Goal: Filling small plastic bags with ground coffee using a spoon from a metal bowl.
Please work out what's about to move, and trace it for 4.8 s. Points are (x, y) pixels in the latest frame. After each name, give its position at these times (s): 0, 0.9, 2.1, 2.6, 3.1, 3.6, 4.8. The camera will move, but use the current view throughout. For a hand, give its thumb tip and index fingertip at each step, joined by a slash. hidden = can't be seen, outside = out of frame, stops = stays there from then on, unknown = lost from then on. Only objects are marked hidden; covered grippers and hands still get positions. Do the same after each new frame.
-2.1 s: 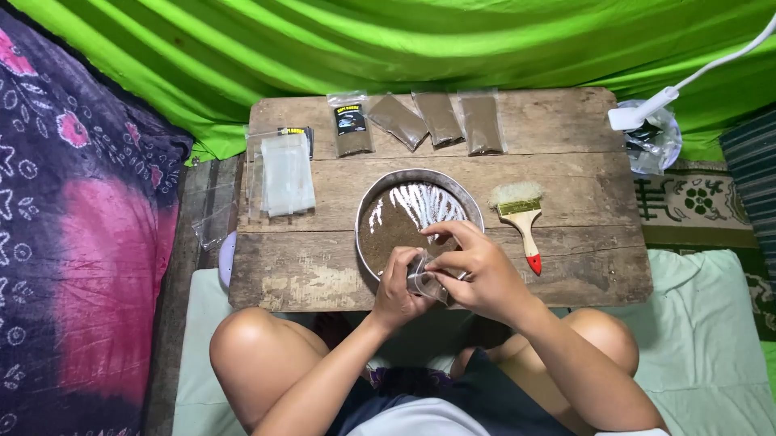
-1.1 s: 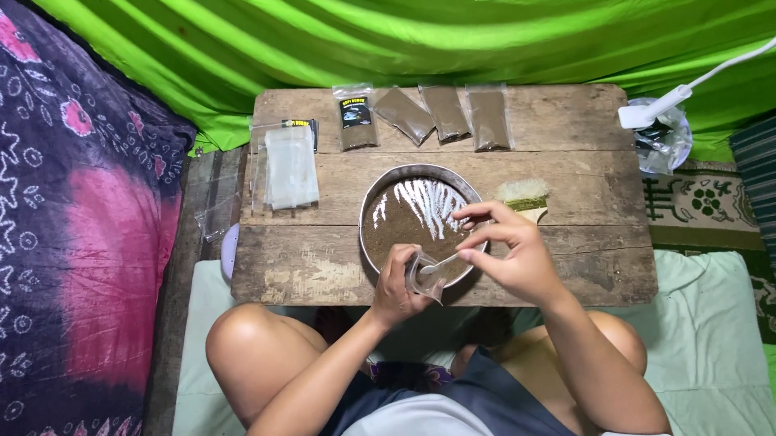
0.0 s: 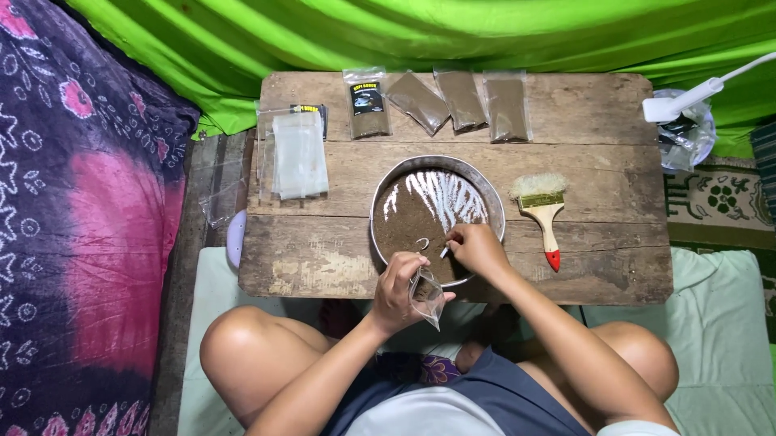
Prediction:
small clear plastic bag: (426, 296) (430, 262) (433, 262) (433, 268) stops
small white plastic spoon: (446, 249) (482, 214) (437, 265) hidden hidden hidden hidden
left hand: (449, 290)/(426, 260) (447, 261)/(421, 236) (447, 266)/(430, 238) (455, 272)/(432, 243) (459, 282)/(433, 247) stops
right hand: (451, 246)/(448, 243) (503, 206)/(502, 195) (448, 268)/(436, 263) (447, 267)/(448, 277) (451, 272)/(457, 286) stops

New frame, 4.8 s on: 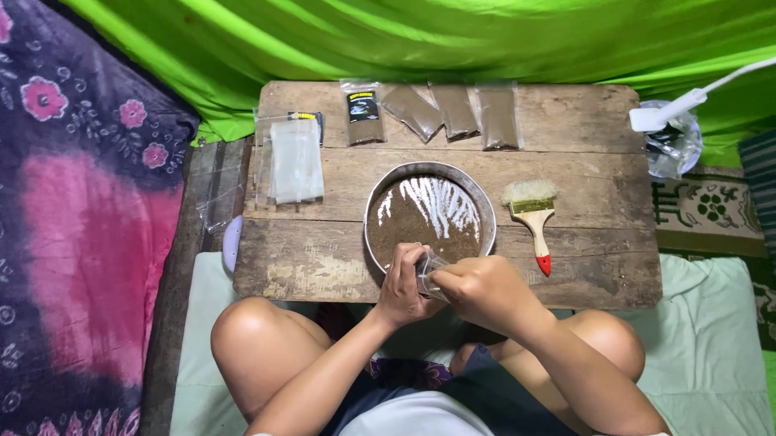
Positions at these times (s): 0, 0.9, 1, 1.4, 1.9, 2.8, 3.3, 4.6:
small clear plastic bag: (430, 274) (434, 276) (433, 275) (434, 277) (422, 275) (418, 281) (415, 281) (416, 275)
small white plastic spoon: hidden (439, 284) (433, 277) (436, 278) (477, 247) (453, 252) (467, 256) (449, 253)
left hand: (451, 284)/(428, 248) (451, 285)/(429, 250) (452, 286)/(431, 249) (452, 285)/(428, 249) (439, 280)/(416, 247) (431, 273)/(410, 251) (437, 274)/(406, 249) (438, 274)/(407, 248)
right hand: (446, 276)/(449, 289) (459, 289)/(463, 292) (451, 292)/(455, 296) (454, 279)/(464, 293) (513, 240)/(500, 240) (464, 246)/(462, 244) (477, 244)/(472, 244) (459, 243)/(454, 244)

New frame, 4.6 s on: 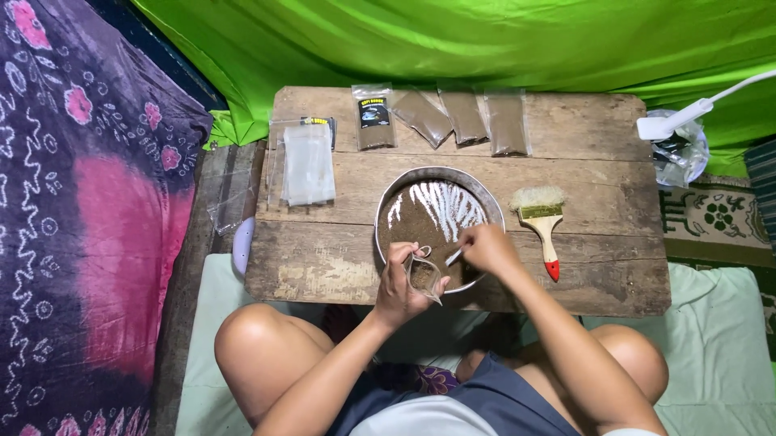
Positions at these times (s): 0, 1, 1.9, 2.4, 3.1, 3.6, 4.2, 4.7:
small clear plastic bag: (424, 277) (436, 279) (440, 266) (440, 264) (437, 272) stops
small white plastic spoon: (455, 257) (468, 232) (496, 214) (468, 235) (442, 268) (442, 278) (437, 274) (436, 273)
left hand: (446, 276)/(416, 250) (458, 287)/(429, 250) (458, 275)/(432, 241) (459, 275)/(431, 239) (457, 281)/(432, 247) stops
right hand: (465, 247)/(460, 248) (479, 226)/(476, 220) (517, 202)/(514, 192) (489, 221)/(487, 211) (446, 275)/(444, 270) stops

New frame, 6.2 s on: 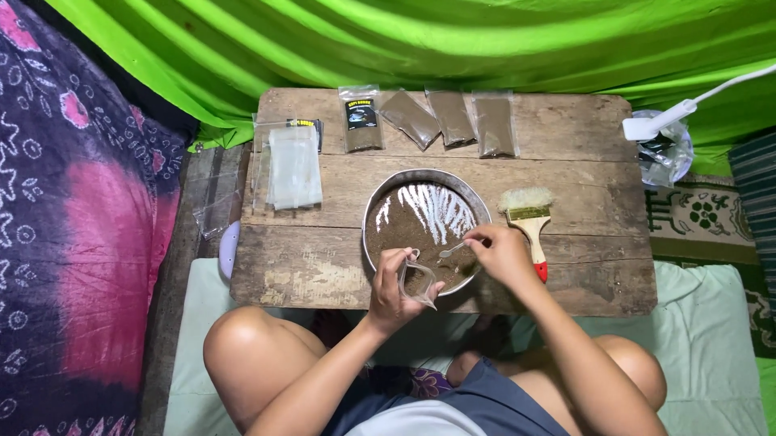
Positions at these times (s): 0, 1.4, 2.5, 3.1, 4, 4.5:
small clear plastic bag: (418, 282) (425, 284) (425, 276) (432, 274) stops
small white plastic spoon: (456, 248) (440, 262) (477, 221) (437, 264) (434, 269) (441, 271)
right hand: (470, 245)/(466, 241) (451, 257)/(446, 250) (501, 214)/(507, 202) (458, 257)/(444, 260) (448, 270)/(439, 261) (456, 258)/(447, 256)

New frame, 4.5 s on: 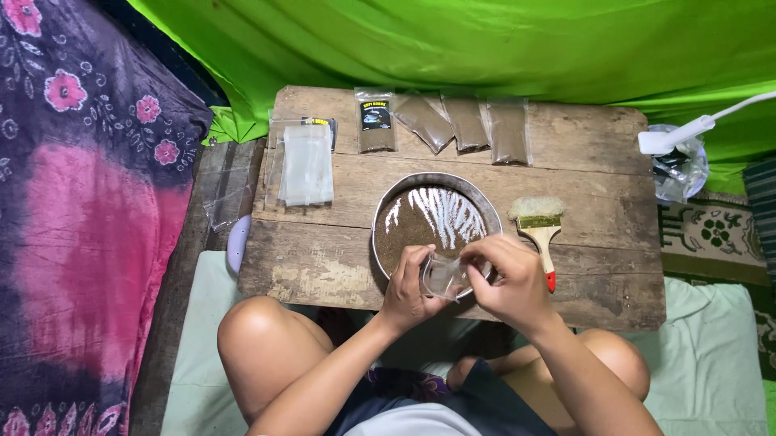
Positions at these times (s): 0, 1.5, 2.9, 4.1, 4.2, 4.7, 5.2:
small clear plastic bag: (443, 277) (414, 285) (422, 274) (435, 267) (433, 265) (436, 271) (415, 282)
small white plastic spoon: (453, 272) (462, 259) (479, 234) (443, 266) (438, 277) (444, 278) (498, 239)
left hand: (460, 286)/(434, 247) (431, 274)/(411, 249) (435, 268)/(420, 242) (449, 274)/(436, 240) (445, 274)/(434, 238) (450, 275)/(435, 241) (441, 282)/(414, 246)
right hand: (468, 260)/(460, 257) (474, 251)/(473, 247) (491, 226)/(491, 216) (457, 263)/(447, 265) (453, 278)/(444, 278) (461, 278)/(452, 280) (530, 234)/(534, 229)

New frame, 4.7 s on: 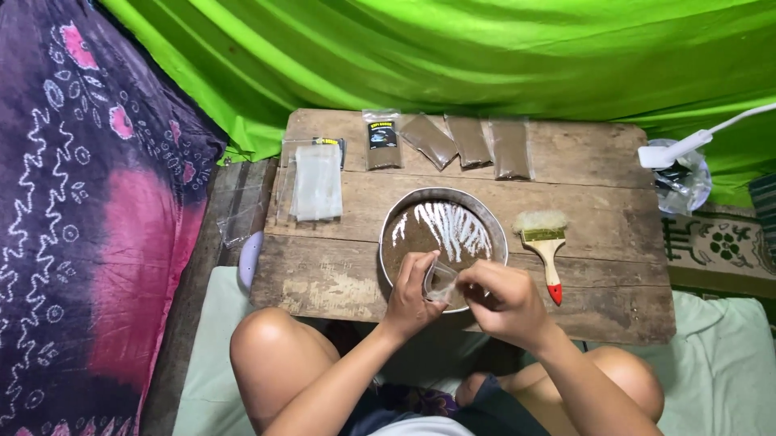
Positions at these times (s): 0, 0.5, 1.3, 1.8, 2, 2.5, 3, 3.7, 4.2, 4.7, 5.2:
small clear plastic bag: (440, 282) (420, 293) (423, 305) (429, 303) (433, 297) (450, 269) (441, 270) (443, 272) (441, 273) (441, 273) (435, 277)
small white plastic spoon: (447, 288) (500, 250) (463, 260) (465, 263) (483, 253) (507, 239) (444, 263) (447, 263) (444, 270) (443, 277) (501, 240)
left hand: (454, 286)/(439, 253) (445, 293)/(419, 258) (448, 305)/(422, 269) (454, 306)/(427, 267) (456, 300)/(430, 263) (464, 274)/(444, 240) (459, 277)/(440, 240) (458, 278)/(440, 244) (457, 281)/(439, 242) (459, 281)/(441, 242) (455, 281)/(433, 244)
right hand: (464, 288)/(455, 289) (531, 244)/(534, 239) (470, 253)/(468, 250) (474, 259)/(470, 254) (497, 248)/(493, 239) (534, 230)/(536, 211) (465, 257)/(444, 258) (467, 263)/(454, 261) (460, 272)/(446, 268) (453, 278)/(443, 274) (528, 226)/(522, 223)

